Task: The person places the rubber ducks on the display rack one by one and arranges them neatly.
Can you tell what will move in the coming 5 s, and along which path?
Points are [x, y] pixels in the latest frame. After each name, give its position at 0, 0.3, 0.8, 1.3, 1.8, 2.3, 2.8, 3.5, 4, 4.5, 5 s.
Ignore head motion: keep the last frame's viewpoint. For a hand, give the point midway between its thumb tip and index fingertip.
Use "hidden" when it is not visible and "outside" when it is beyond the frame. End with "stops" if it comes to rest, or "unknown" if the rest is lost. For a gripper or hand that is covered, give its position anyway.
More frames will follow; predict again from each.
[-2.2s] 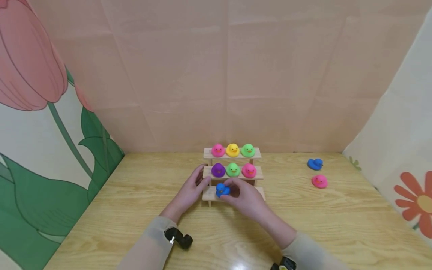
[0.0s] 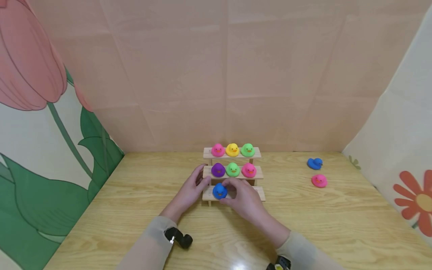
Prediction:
right hand: [228, 194] [232, 193] [257, 184] [284, 165] [306, 159] [320, 159] [328, 167] [326, 174] [325, 179] [326, 179] [323, 175]

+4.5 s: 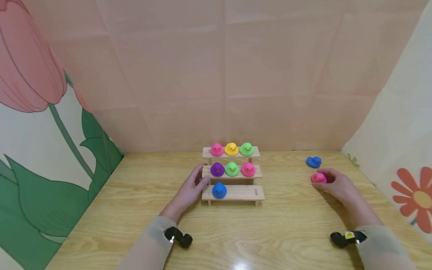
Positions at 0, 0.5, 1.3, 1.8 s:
pink rubber duck: [319, 178] [316, 175] [284, 165] [268, 169]
right hand: [325, 177] [322, 173] [289, 165] [275, 170]

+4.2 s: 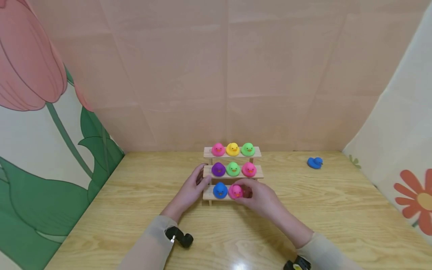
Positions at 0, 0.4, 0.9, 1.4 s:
right hand: [241, 194] [241, 194] [243, 193] [261, 190]

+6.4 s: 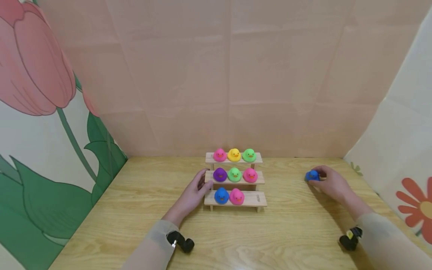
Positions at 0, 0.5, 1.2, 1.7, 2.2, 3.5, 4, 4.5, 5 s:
blue rubber duck: [313, 176] [301, 176] [279, 182] [267, 189] [258, 194] [254, 198] stops
right hand: [319, 176] [307, 175] [286, 185] [275, 191] [265, 196] [262, 201] stops

